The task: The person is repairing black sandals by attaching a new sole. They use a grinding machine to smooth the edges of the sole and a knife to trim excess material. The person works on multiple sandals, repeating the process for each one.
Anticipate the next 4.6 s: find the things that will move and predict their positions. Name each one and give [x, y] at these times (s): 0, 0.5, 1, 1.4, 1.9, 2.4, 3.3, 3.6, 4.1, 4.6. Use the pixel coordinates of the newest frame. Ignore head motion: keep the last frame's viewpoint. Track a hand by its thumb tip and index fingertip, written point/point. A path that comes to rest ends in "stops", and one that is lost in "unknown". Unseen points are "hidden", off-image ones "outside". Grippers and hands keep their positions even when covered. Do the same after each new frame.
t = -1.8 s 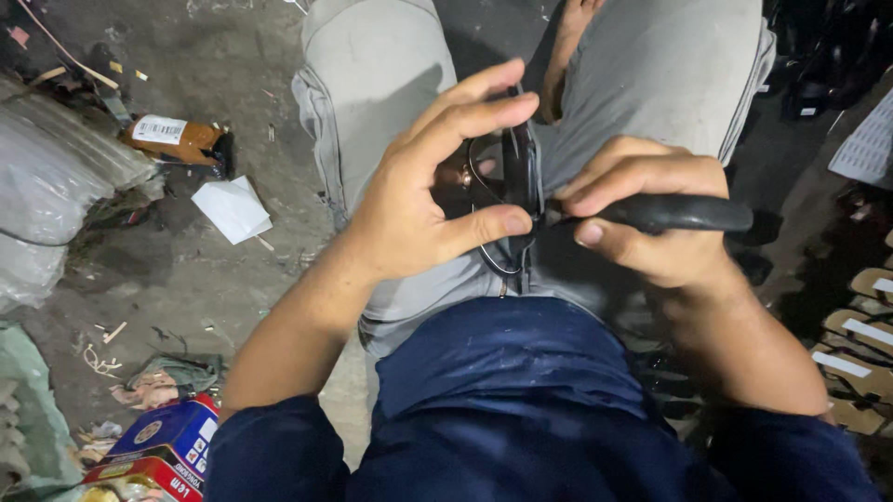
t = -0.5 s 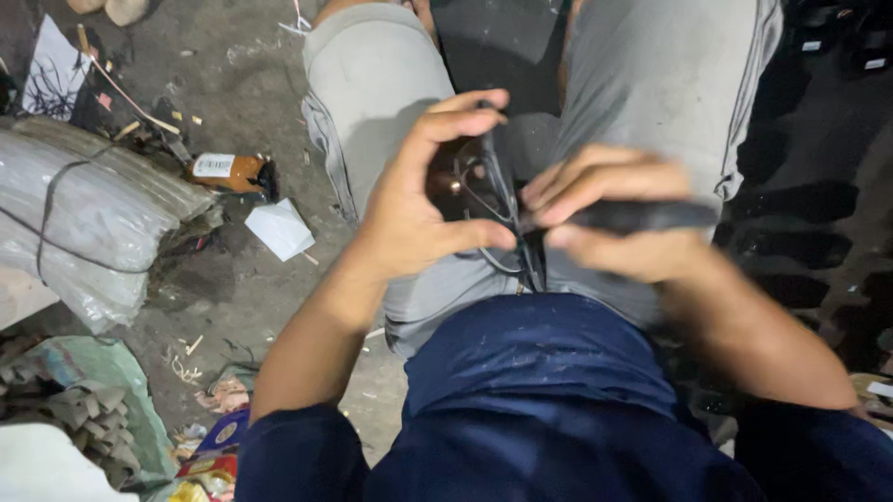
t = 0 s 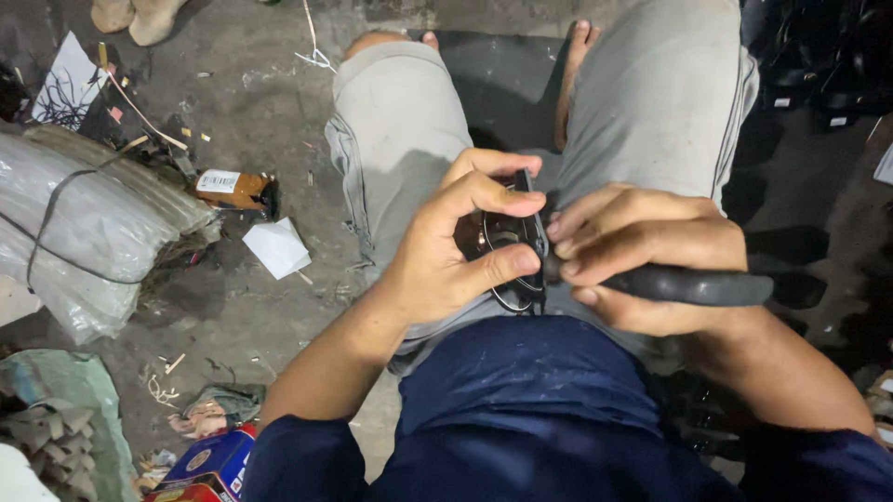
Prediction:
black hammer: [656, 283] [773, 356] [690, 320] [657, 317] [658, 335] [663, 332] [678, 321] [640, 347] [662, 331] [670, 327]
black strappy sandal with white logo: [522, 244] [542, 268] [533, 257] [535, 272] [534, 266] [535, 282] [559, 274] [547, 226] [548, 212] [545, 215]
left hand: [534, 266]/[530, 218] [562, 326]/[562, 225] [561, 323]/[590, 203] [550, 324]/[585, 251] [557, 341]/[592, 293] [564, 338]/[577, 304] [595, 322]/[596, 254] [574, 282]/[485, 145] [563, 322]/[533, 160] [561, 314]/[544, 180]
right hand: [584, 293]/[585, 275] [636, 344]/[636, 324] [612, 325]/[613, 315] [589, 331]/[594, 318] [591, 341]/[596, 331] [600, 344]/[603, 331] [599, 337]/[605, 279] [578, 320]/[605, 284] [606, 333]/[608, 317] [609, 335]/[612, 319]

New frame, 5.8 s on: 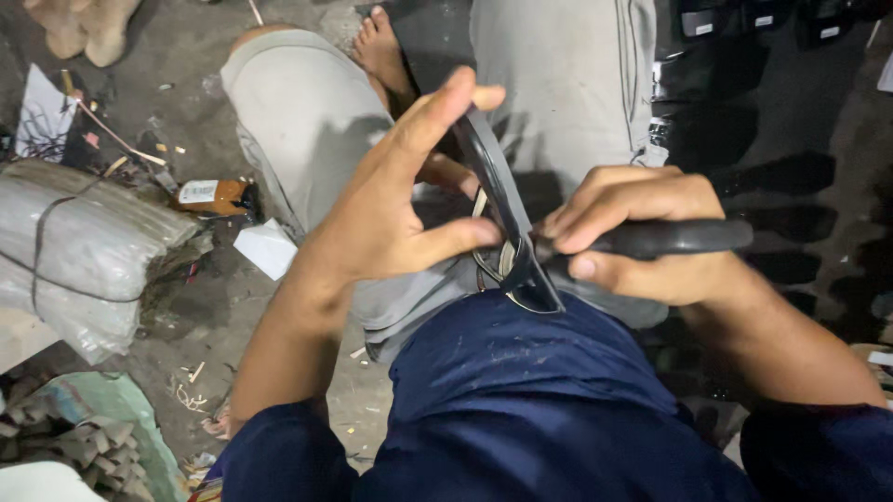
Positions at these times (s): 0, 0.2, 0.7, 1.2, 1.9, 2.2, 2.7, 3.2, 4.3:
black hammer: [642, 238] [643, 243] [650, 221] [672, 228] [571, 266] [536, 269] [536, 269] [536, 269] [569, 257]
black strappy sandal with white logo: [502, 202] [522, 205] [541, 190] [547, 192] [353, 149] [259, 159] [187, 218] [354, 133] outside
left hand: [491, 241]/[448, 71] [500, 263]/[471, 89] [505, 257]/[478, 89] [520, 264]/[508, 130] [301, 147]/[171, 86] [285, 158]/[149, 102] [334, 189]/[192, 129] [408, 140]/[422, 98] [534, 264]/[509, 241]
right hand: [570, 262]/[566, 245] [570, 265]/[568, 245] [568, 257]/[562, 238] [581, 270]/[576, 248] [602, 284]/[563, 222] [609, 195]/[619, 144] [618, 172]/[618, 135] [536, 137]/[536, 76] [823, 89]/[868, 78]

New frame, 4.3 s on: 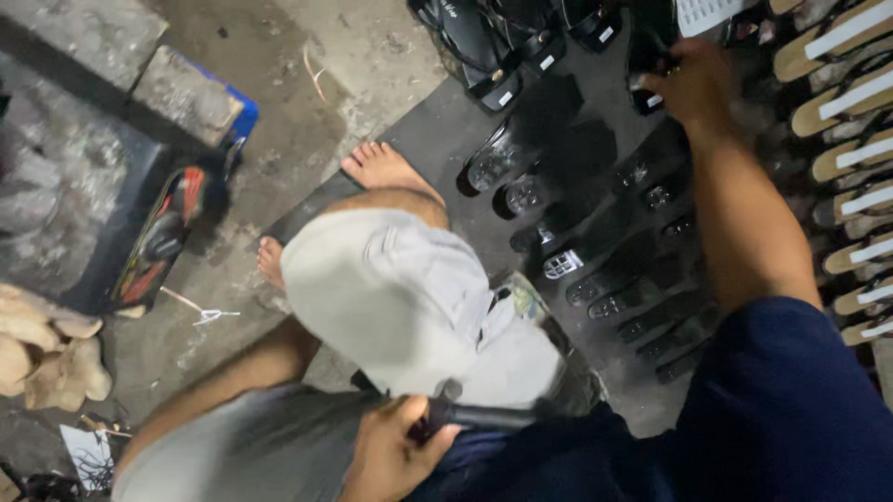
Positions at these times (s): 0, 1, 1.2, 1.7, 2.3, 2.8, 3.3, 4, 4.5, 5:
black hammer: [477, 416] [455, 414] [486, 392] [476, 375] [514, 384] [485, 389] [490, 396] stops
black strappy sandal with white logo: [647, 49] [623, 6] outside stops
black rubber sole: [519, 135] [519, 135] [512, 125] [486, 164] [484, 121] [562, 177] [177, 132] [107, 236] [116, 234] [122, 243]
black rubber sole: hidden hidden hidden hidden hidden hidden hidden [111, 302] [138, 297] [122, 305]
left hand: [456, 431]/[425, 424] [453, 439]/[448, 409] [463, 411]/[449, 400] [468, 404]/[439, 385] [495, 415]/[473, 393] [486, 414]/[457, 364] outside [74, 281]/[46, 283] [142, 262]/[30, 246] [156, 271]/[57, 249]
right hand: [639, 83]/[669, 56] [621, 11]/outside [499, 151]/[493, 157] [482, 130]/[493, 145] [473, 89]/[453, 96] [554, 132]/[542, 139] [372, 216]/[352, 137] [147, 216]/[78, 112] [160, 230]/[61, 191] [165, 230]/[80, 217]

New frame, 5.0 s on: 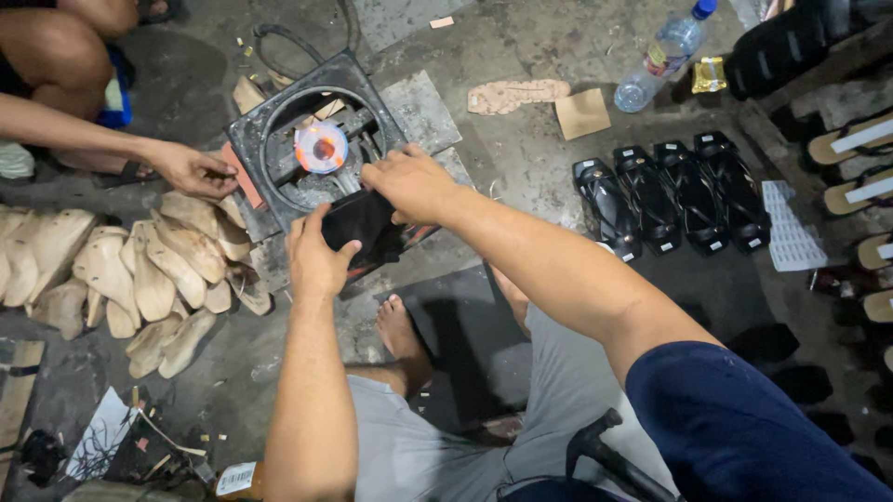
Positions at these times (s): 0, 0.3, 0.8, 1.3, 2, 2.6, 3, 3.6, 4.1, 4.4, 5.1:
black rubber sole: [366, 218] [349, 211] [307, 185] [320, 136] [332, 197] [266, 176] [362, 226] [544, 321] stops
black rubber sole: [384, 244] [384, 244] [384, 244] [362, 203] [367, 198] stops
left hand: [357, 250]/[324, 205] [357, 242]/[332, 232] [298, 216]/[232, 194] [323, 219]/[281, 199] [328, 247]/[296, 230] [277, 218]/[248, 204] [335, 211]/[316, 193] [450, 326]/[431, 291] outside outside [548, 308]/[575, 240]
right hand: [399, 220]/[372, 186] [392, 217]/[379, 187] [381, 191]/[375, 146] [370, 150]/[372, 103] [384, 193]/[356, 131] [452, 140]/[455, 78] [735, 278]/[748, 264] [839, 429]/[829, 428] [710, 338]/[701, 338] [755, 356]/[744, 348] [790, 289]/[782, 266]

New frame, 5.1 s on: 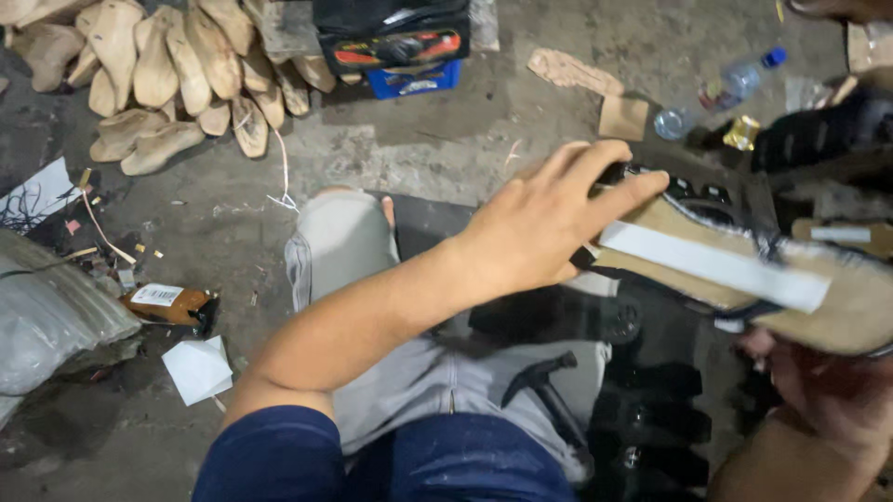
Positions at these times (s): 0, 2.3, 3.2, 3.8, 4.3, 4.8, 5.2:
black rubber sole: [544, 315] [544, 315] [714, 263] [544, 293] [506, 288] [499, 277] [491, 272]
tan-bottomed sandal upper with white strip: [733, 268] [578, 39] [463, 254] [463, 246] [451, 238] [465, 226] [493, 214]
left hand: [585, 246]/[660, 170] [465, 37]/outside [435, 197]/[423, 143] [429, 223]/[442, 168] [431, 230]/[462, 174] [461, 238]/[465, 184] [433, 217]/[421, 164]
right hand: [800, 311]/[798, 291] [600, 48]/[595, 53] [803, 255]/[834, 231] [554, 254]/[551, 226] [519, 257]/[517, 222] [514, 266]/[520, 224] [527, 301]/[528, 248]

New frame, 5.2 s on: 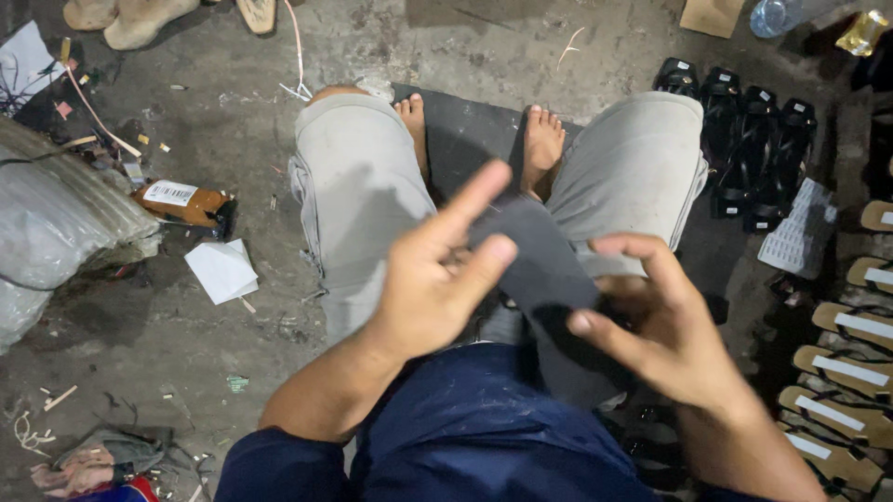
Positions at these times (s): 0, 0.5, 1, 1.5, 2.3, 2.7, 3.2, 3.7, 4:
black rubber sole: [555, 296] [622, 249] [602, 268] [624, 282] [610, 302] [599, 307] [597, 309] [592, 302] [584, 300]
tan-bottomed sandal upper with white strip: [568, 225] [610, 204] [581, 225] [609, 243] [599, 286] [596, 283] [593, 289] [596, 278] [582, 276]
left hand: [501, 243]/[492, 166] [503, 321]/[498, 228] [553, 315]/[546, 282] [566, 296]/[555, 281] [575, 312]/[589, 270] [571, 300]/[586, 284] [580, 313]/[594, 290] [555, 302]/[571, 269] [539, 299]/[555, 270]
right hand: [588, 325]/[598, 261] [719, 219]/[717, 218] [649, 225]/[663, 215] [652, 261]/[679, 243] [612, 308]/[634, 300] [616, 322]/[627, 298] [617, 322]/[622, 311] [630, 302]/[652, 282] [630, 298]/[641, 286]

